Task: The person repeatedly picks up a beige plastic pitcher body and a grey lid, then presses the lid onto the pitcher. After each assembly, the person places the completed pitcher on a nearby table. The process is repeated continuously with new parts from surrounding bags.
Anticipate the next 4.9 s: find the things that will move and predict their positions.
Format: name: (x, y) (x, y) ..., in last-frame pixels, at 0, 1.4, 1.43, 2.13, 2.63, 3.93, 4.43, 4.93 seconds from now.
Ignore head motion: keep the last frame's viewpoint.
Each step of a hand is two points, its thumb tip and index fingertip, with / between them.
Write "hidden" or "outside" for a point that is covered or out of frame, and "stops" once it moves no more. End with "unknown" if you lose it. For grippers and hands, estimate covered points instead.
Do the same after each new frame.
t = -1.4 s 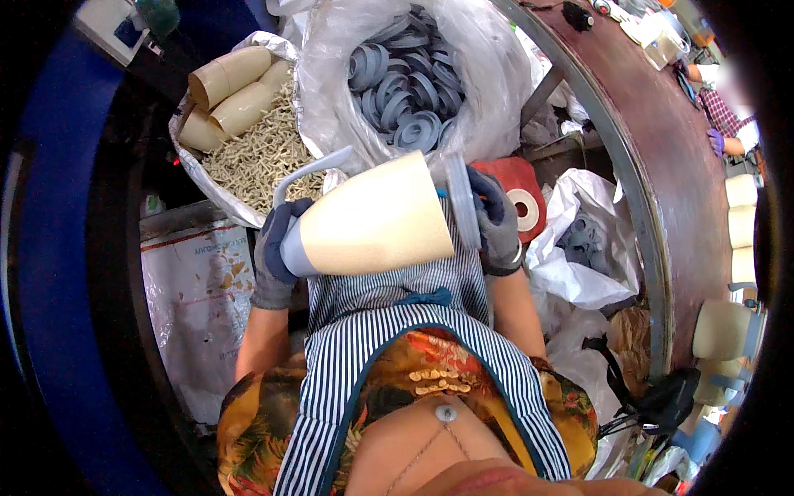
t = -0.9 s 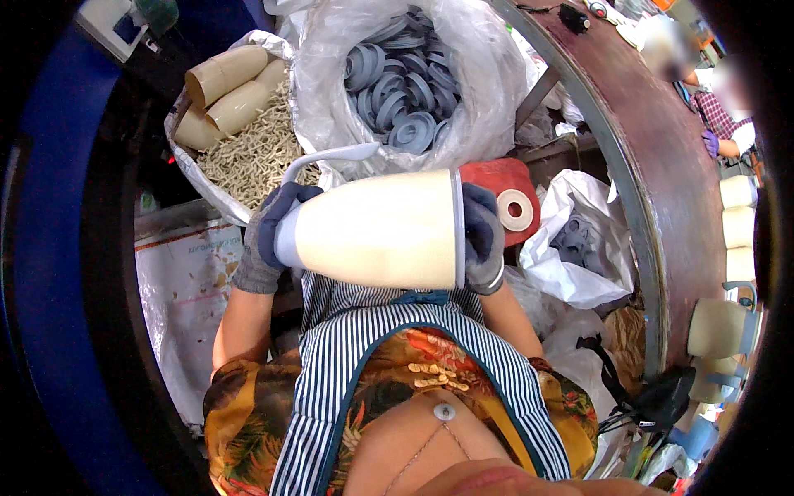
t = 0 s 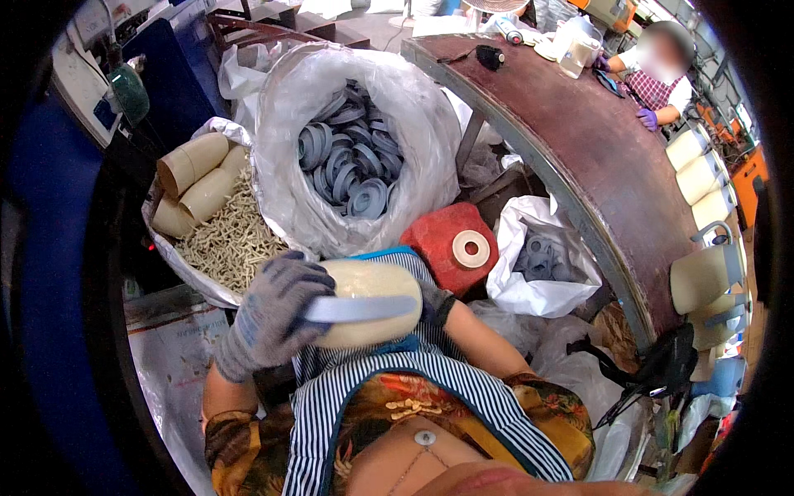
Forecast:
beige pitcher body: hidden (193, 332) (189, 332) (339, 260) (337, 302) (352, 318) (338, 311) (317, 327)
grey pitcher top with handle: hidden hidden hidden hidden hidden hidden (483, 349) (429, 308)
small beige plastic sprue: hidden (173, 290) (173, 290) (212, 282) (278, 268) hidden hidden hidden
left hand: (327, 329)/(324, 289) (195, 356)/(195, 351) (193, 358)/(192, 351) (365, 299)/(359, 263) (289, 272)/(283, 253) (331, 271)/(344, 261) (319, 264)/(333, 247) (285, 286)/(297, 269)
right hand: (392, 270)/(386, 255) (415, 238)/(407, 216) (397, 256)/(389, 227) (351, 326)/(375, 260) (349, 341)/(356, 262) (468, 345)/(473, 343) (489, 322)/(478, 319) (441, 327)/(461, 293)

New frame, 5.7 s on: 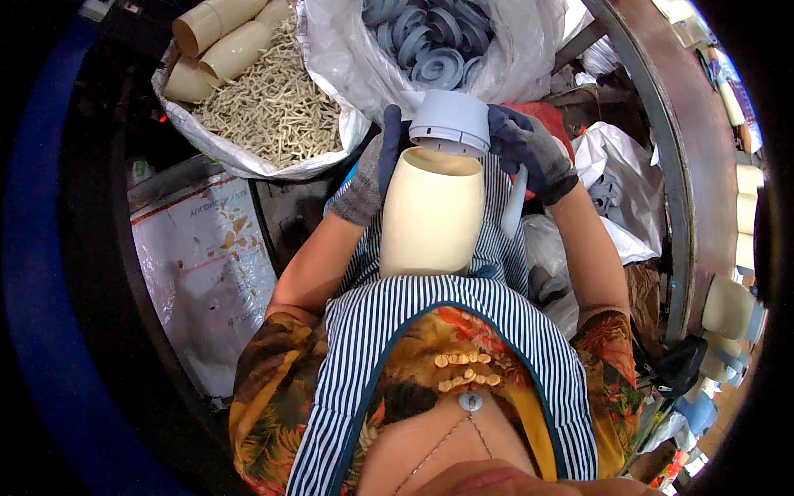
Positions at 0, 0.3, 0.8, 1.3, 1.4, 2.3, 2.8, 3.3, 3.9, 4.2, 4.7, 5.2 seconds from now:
beige pitcher body: (432, 215) (435, 215) (433, 219) (430, 215) (451, 191) (556, 146) (543, 113) (331, 91) (341, 104) (380, 117) (393, 152) (418, 176)
grey pitcher top with handle: (450, 123) (448, 128) (446, 142) (436, 138) (460, 98) (580, 118) (443, 104) (269, 128) (278, 154) (303, 167) (306, 200) (313, 199)
round grey base lid: hidden hidden hidden hidden hidden hidden hidden hidden (496, 104) (504, 170) (493, 161) (508, 170)
beige ring-shaped disc: (551, 156) (551, 156) (551, 156) (551, 152) (555, 152) (686, 100) (608, 189) (587, 173) (562, 156) (550, 148) stops
left hand: (389, 106)/(441, 120) (395, 108)/(442, 123) (428, 177)/(448, 134) (428, 139)/(420, 121) (454, 118)/(445, 88) (572, 154)/(575, 99) (626, 142)/(614, 100) (278, 132)/(260, 111) (266, 143)/(258, 133) (293, 150)/(286, 129) (283, 164)/(308, 157) (295, 143)/(328, 143)
right hand: (493, 117)/(474, 112) (493, 119)/(474, 110) (484, 137)/(473, 115) (535, 158)/(553, 138) (536, 163)/(551, 142) (654, 93)/(658, 73) (622, 180)/(632, 167) (500, 108)/(510, 88) (491, 124)/(499, 92) (506, 184)/(511, 152) (498, 174)/(502, 138) (505, 179)/(505, 134)

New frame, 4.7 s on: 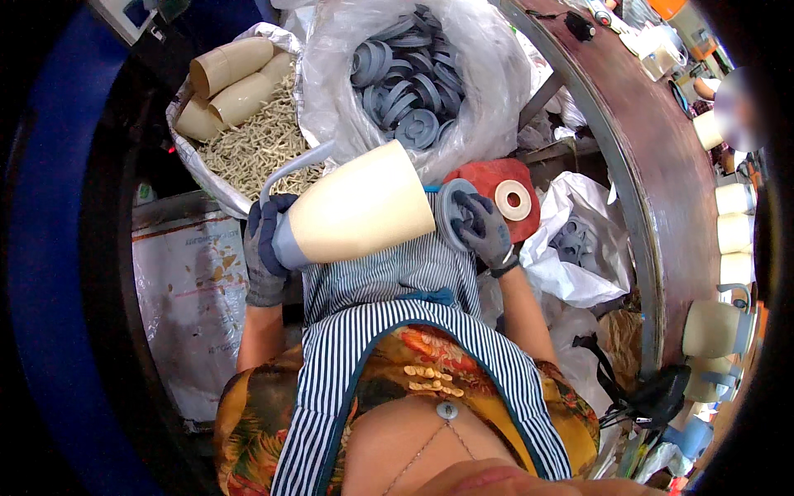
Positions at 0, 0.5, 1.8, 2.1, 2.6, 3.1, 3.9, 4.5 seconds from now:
beige pitcher body: (360, 205) (375, 224) (372, 276) (384, 246) (569, 228) hidden hidden hidden
grey pitcher top with handle: (284, 239) (290, 239) (310, 263) (306, 244) (609, 172) hidden hidden hidden
round grey base lid: (455, 215) (453, 219) (449, 284) (464, 253) hidden hidden hidden hidden
grey pitcher top with handle: hidden hidden hidden hidden hidden hidden (509, 344) (497, 256)
left hand: (268, 206)/(290, 203) (278, 190)/(306, 193) (339, 212)/(375, 219) (325, 189)/(352, 202) (502, 127)/(513, 62) (410, 171)/(415, 151) (221, 227)/(226, 223) (498, 260)/(494, 210)
right hand: (461, 227)/(464, 194) (452, 226)/(451, 187) (439, 317)/(433, 284) (454, 283)/(451, 248) (638, 259)/(650, 241) (650, 301)/(650, 288) (508, 338)/(518, 336) (528, 242)/(533, 207)

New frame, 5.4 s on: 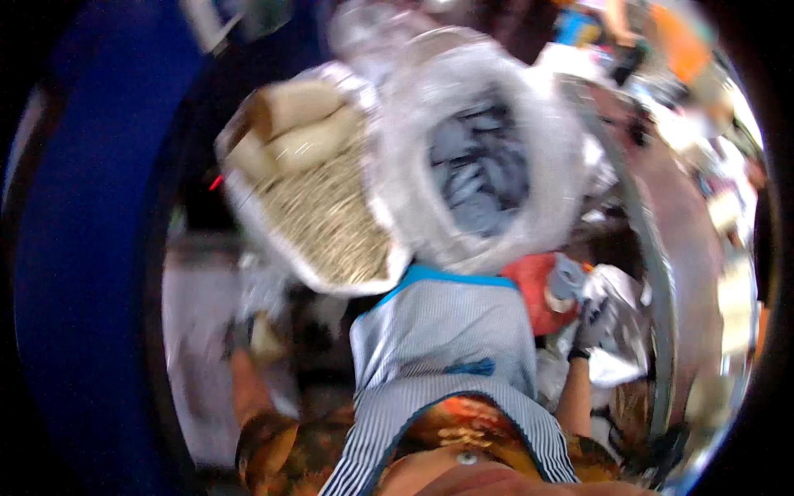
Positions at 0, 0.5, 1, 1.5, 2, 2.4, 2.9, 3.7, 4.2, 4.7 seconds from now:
beige pitcher body: (266, 337) (257, 356) (449, 326) (458, 321) (436, 342) (466, 315) (468, 355) (467, 349) (466, 352) (465, 359)
grey pitcher top with handle: (564, 278) (570, 285) (569, 285) (569, 285) (569, 285) (569, 285) (568, 280) (493, 283) (488, 287) (482, 298)
small beige plastic sprue: hidden hidden (455, 300) (447, 321) (440, 339) hidden hidden hidden hidden hidden
left hand: (225, 327)/(197, 329) (232, 347)/(205, 340) (437, 349)/(385, 295) (482, 361)/(493, 324) (459, 377)/(456, 348) (387, 256)/(372, 223) (478, 302)/(490, 291) (463, 267)/(480, 281) (461, 267)/(477, 287) (487, 307)/(480, 288)
right hand: (588, 301)/(605, 295) (576, 300)/(593, 286) (451, 372)/(474, 283) (442, 368)/(502, 324) (441, 383)/(468, 312) (469, 344)/(508, 285) (570, 293)/(586, 286) (528, 286)/(516, 289) (521, 294)/(513, 290) (515, 306)/(514, 289)

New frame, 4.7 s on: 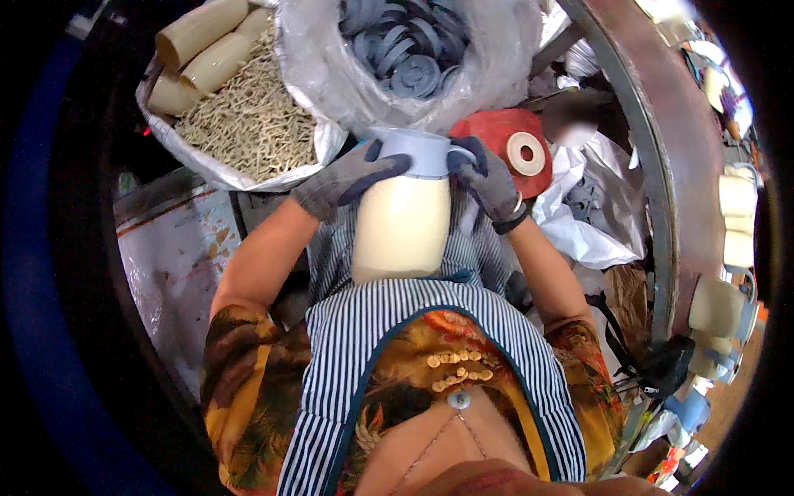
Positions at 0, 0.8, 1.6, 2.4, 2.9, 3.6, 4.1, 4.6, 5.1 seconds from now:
beige pitcher body: (402, 228) (514, 145) (506, 138) (287, 147) (324, 118) (390, 167) (402, 182) (437, 179) (359, 227)
grey pitcher top with handle: (411, 153) (541, 107) (541, 105) (232, 191) (256, 153) (285, 202) (291, 196) (335, 195) (333, 158)
round grey base lid: hidden hidden hidden hidden (479, 158) (488, 148) (497, 183) (500, 192) (456, 261)
beige ring-shaped disc: (525, 154) (628, 181) (619, 123) (562, 152) (531, 167) stops
left hand: (408, 160)/(409, 143) (532, 143)/(531, 78) (535, 120)/(542, 74) (224, 182)/(219, 175) (254, 151)/(249, 141) (273, 173)/(286, 162) (293, 143)/(308, 133) (319, 206)/(318, 146) (296, 142)/(323, 148)
right hand: (457, 161)/(455, 142) (648, 177)/(666, 158) (640, 114)/(641, 99) (406, 47)/(392, 34) (503, 147)/(512, 131) (488, 148)/(490, 115) (491, 192)/(495, 145) (479, 171)/(473, 141) (455, 255)/(454, 215)

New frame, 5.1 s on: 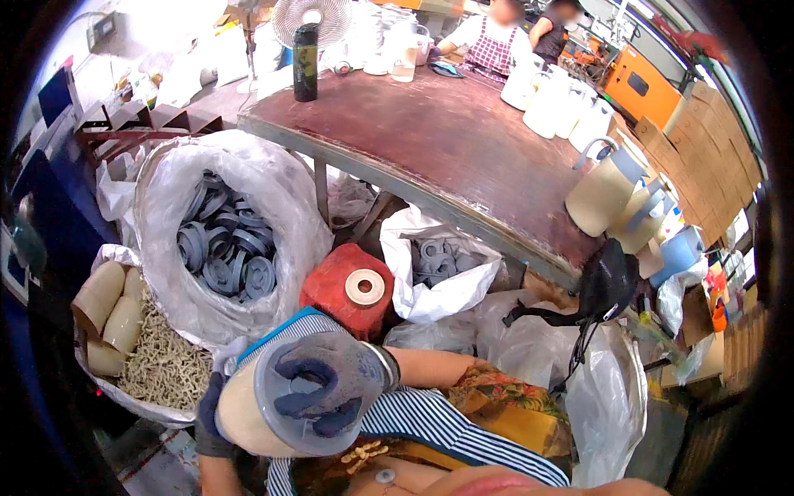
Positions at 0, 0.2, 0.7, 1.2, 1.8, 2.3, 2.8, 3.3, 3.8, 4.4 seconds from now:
beige pitcher body: (254, 407) (267, 362) (300, 372) (280, 352) (383, 363) (411, 341) (416, 345) (497, 166) (517, 95) (517, 95)
grey pitcher top with handle: (223, 372) (207, 393) (238, 378) (213, 392) (362, 294) (397, 294) (404, 297) (532, 109) (527, 66) (527, 66)
round grey base lid: (308, 394) (317, 333) (324, 326) (332, 319) hidden hidden hidden hidden hidden hidden
left hand: (199, 372)/(217, 369) (198, 380)/(204, 367) (232, 363)/(223, 343) (188, 349)/(194, 343) (333, 332)/(321, 272) (355, 351)/(342, 326) (382, 325)/(369, 310) (319, 356)/(317, 337) (285, 377)/(284, 362) (302, 387)/(291, 365)
right hand: (306, 391)/(283, 370) (295, 330)/(280, 321) (329, 361)/(325, 305) (335, 328)/(317, 297) (385, 285)/(381, 279) (400, 298)/(421, 270) (402, 314)/(432, 273) (500, 130)/(557, 116) (467, 346)/(470, 343) (439, 331)/(441, 331)

